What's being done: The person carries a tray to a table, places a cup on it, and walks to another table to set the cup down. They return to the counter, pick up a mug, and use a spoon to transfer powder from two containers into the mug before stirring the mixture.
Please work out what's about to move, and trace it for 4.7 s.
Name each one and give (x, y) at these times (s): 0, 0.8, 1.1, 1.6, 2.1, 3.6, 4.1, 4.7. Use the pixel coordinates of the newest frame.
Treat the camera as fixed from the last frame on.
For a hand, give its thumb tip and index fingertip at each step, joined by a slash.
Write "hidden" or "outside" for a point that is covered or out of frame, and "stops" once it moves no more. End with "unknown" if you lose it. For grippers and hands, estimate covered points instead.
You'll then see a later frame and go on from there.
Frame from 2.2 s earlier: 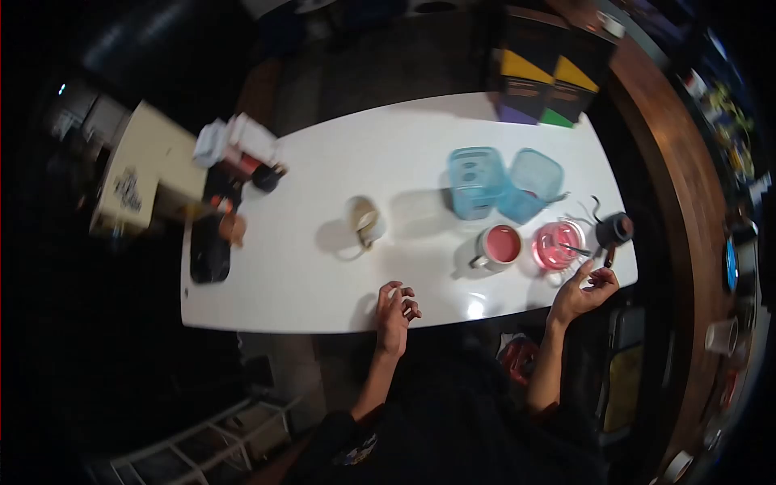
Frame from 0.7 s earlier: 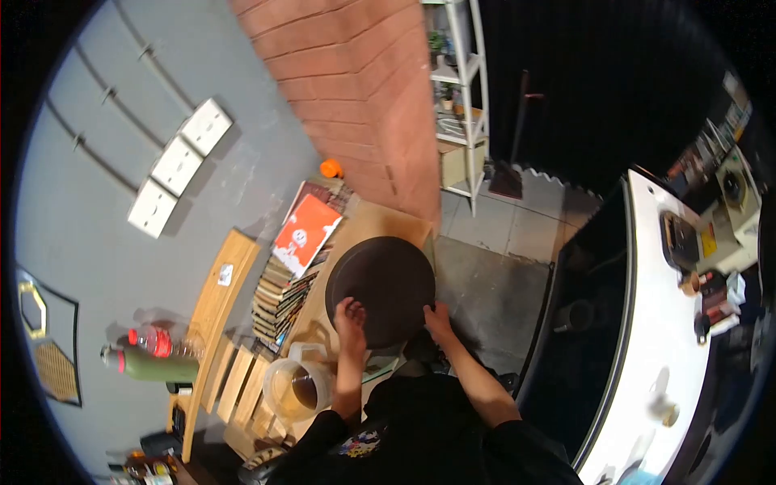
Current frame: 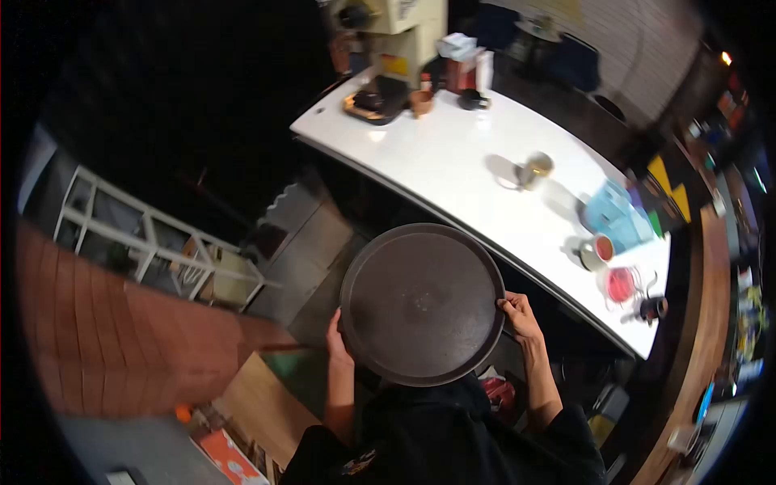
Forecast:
round dark brown serving tray: (422, 304) (477, 268) (481, 262) (470, 272) (430, 279) (252, 178) (240, 137) (280, 91)
white mug with pink drink: (598, 251) (598, 251) (598, 253) (583, 246) (448, 254) (260, 176) stops
left hand: (335, 305)/(352, 300) (400, 252)/(426, 246) (406, 251)/(431, 242) (392, 265)/(416, 256) (347, 294)/(374, 276) (219, 220)/(227, 211) (210, 161)/(215, 158) (254, 90)/(263, 91)
right hand: (497, 300)/(486, 297) (583, 259)/(584, 252) (586, 250)/(578, 248) (586, 259)/(577, 269) (469, 267)/(465, 288) (285, 131)/(290, 129) (268, 115)/(272, 115) (305, 86)/(310, 88)

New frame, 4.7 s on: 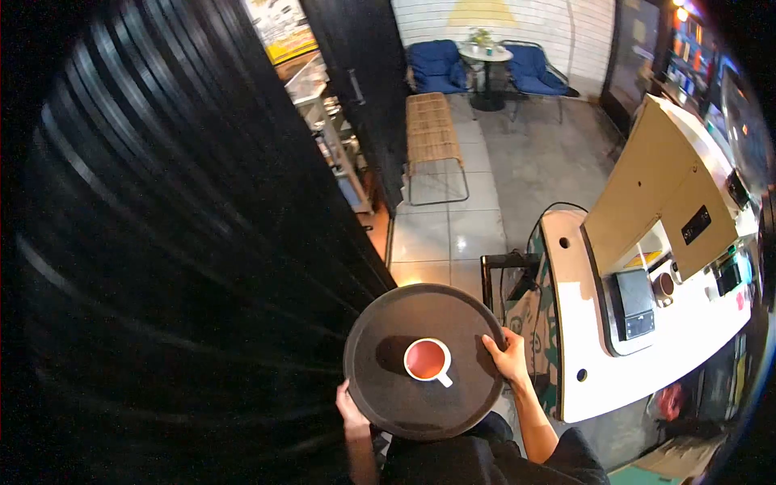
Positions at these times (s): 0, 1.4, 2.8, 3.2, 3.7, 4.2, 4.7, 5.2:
round dark brown serving tray: (424, 361) (478, 164) (515, 79) (515, 66) (501, 54) (485, 47) (470, 48) (466, 51)
left hand: (345, 376)/(360, 364) (436, 146)/(444, 151) (487, 72)/(490, 77) (491, 65)/(491, 69) (482, 50)/(482, 56) (464, 43)/(467, 50) (455, 44)/(456, 51) (456, 46)/(457, 54)
right hand: (485, 335)/(488, 330) (522, 173)/(523, 177) (546, 81)/(543, 86) (540, 62)/(538, 67) (523, 51)/(521, 55) (505, 45)/(504, 49) (488, 39)/(484, 41) (472, 52)/(473, 46)

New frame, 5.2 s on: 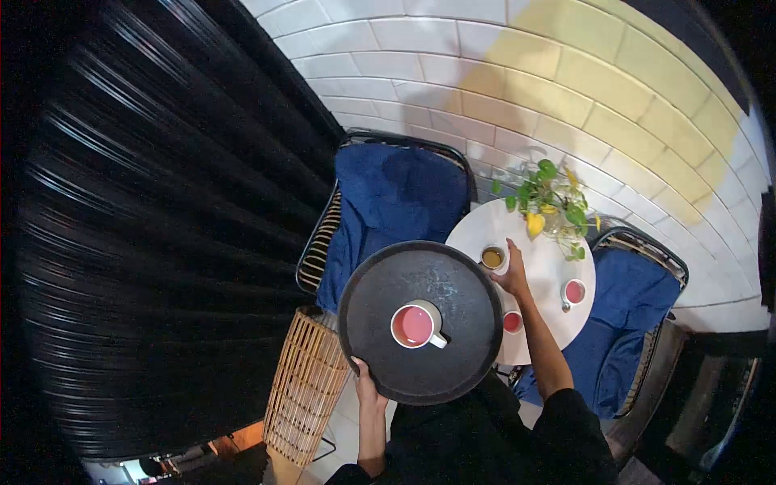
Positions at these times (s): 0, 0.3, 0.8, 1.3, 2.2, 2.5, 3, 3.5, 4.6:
round dark brown serving tray: (421, 323) (423, 319) (428, 312) (433, 307) (418, 323) (418, 331) (421, 335) (425, 333) (436, 328)
white mug with pink drink: (416, 325) (416, 325) (416, 325) (416, 325) (481, 270) (492, 254) (485, 259) stops
white mug with gold handle: (493, 259) (494, 259) (538, 251) (539, 248) (539, 248) (539, 248) (539, 248) (539, 248) (550, 260)
right hand: (485, 267)/(507, 236) (482, 268)/(498, 242) (525, 255)/(544, 238) (499, 262)/(518, 232) (468, 277)/(485, 239) (482, 261)/(498, 231) (477, 270)/(494, 239) (502, 256)/(519, 248) (541, 270)/(532, 274)

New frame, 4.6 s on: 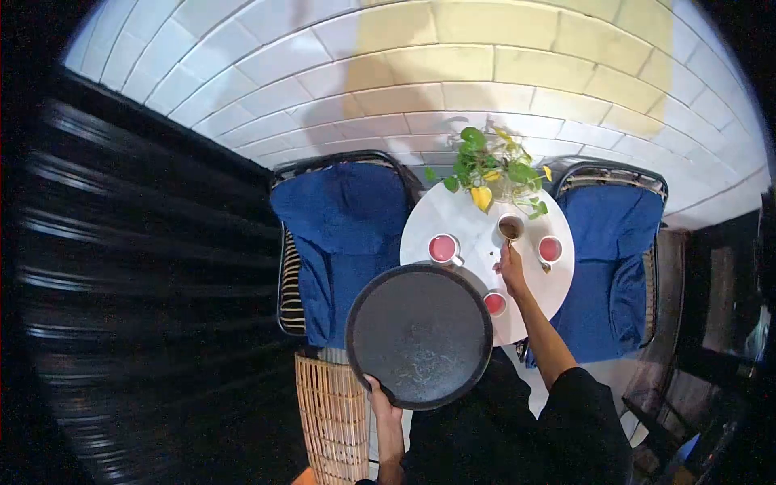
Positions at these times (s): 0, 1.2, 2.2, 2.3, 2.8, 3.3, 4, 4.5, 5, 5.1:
round dark brown serving tray: (418, 336) (524, 438) outside outside (641, 471) (626, 465) (596, 471) (602, 471) stops
white mug with gold handle: (509, 229) (532, 481) outside outside outside (640, 472) (623, 452) (623, 451) (628, 455) (629, 456)
left hand: (366, 370)/(380, 366) (478, 421)/(485, 412) outside/(596, 481) outside/(608, 479) (658, 457)/(646, 449) (627, 466)/(614, 461) (590, 469)/(580, 470) (596, 469)/(585, 468) stops
right hand: (505, 240)/(498, 247) outside/(523, 477) outside outside outside (641, 471)/(633, 476) (633, 450)/(628, 451) (635, 446)/(634, 449) (641, 449)/(641, 449) (640, 448)/(640, 449)

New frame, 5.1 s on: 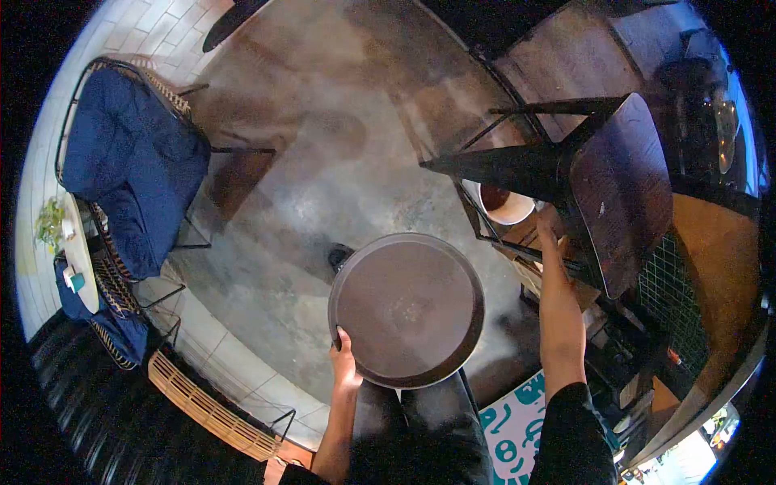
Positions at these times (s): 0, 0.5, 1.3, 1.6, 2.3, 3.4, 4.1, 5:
round dark brown serving tray: (406, 310) (393, 311) outside outside outside outside outside outside
white mug with gold handle: (516, 228) (500, 244) outside outside (521, 446) stops
left hand: (339, 326)/(352, 323) (329, 338)/(344, 333) outside/(320, 477) outside outside outside outside outside
right hand: (542, 198)/(549, 199) (498, 253)/(500, 259) outside outside outside outside outside outside

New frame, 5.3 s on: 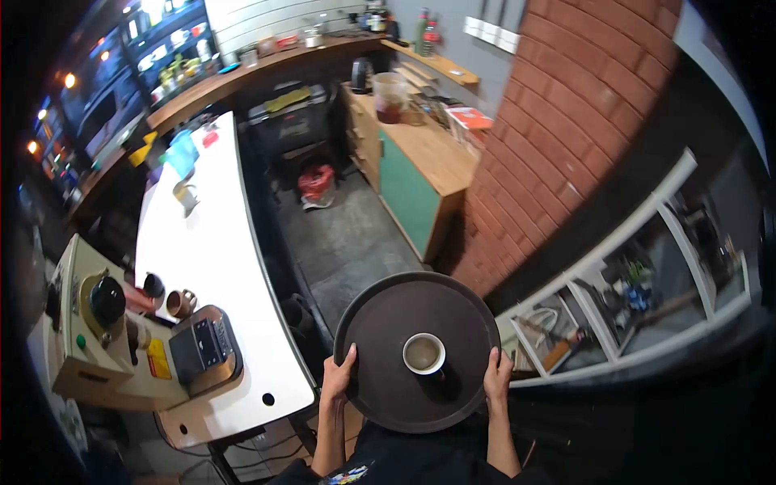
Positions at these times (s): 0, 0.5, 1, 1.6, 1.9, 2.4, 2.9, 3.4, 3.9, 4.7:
round dark brown serving tray: (417, 352) (387, 265) (386, 177) (407, 151) (414, 147) (421, 149) (424, 148) (422, 145) (422, 145) hidden
white mug with gold handle: (423, 354) (423, 354) (423, 354) (423, 354) (423, 354) (423, 354) (426, 147) (419, 135) (314, 131) (212, 192)
left hand: (354, 343)/(360, 346) (328, 277)/(333, 285) (340, 176)/(344, 183) (373, 148)/(375, 154) (381, 146)/(384, 155) (391, 146)/(386, 155) (394, 144)/(390, 156) (380, 144)/(377, 150) (292, 149)/(294, 153) (223, 187)/(202, 199)
right hand: (496, 344)/(491, 355) (452, 248)/(453, 262) (443, 185)/(443, 198) (447, 162)/(448, 171) (450, 156)/(453, 162) (452, 167)/(460, 166) (429, 155)/(431, 151) (413, 140)/(417, 144) (315, 136)/(320, 142) (219, 183)/(226, 185)

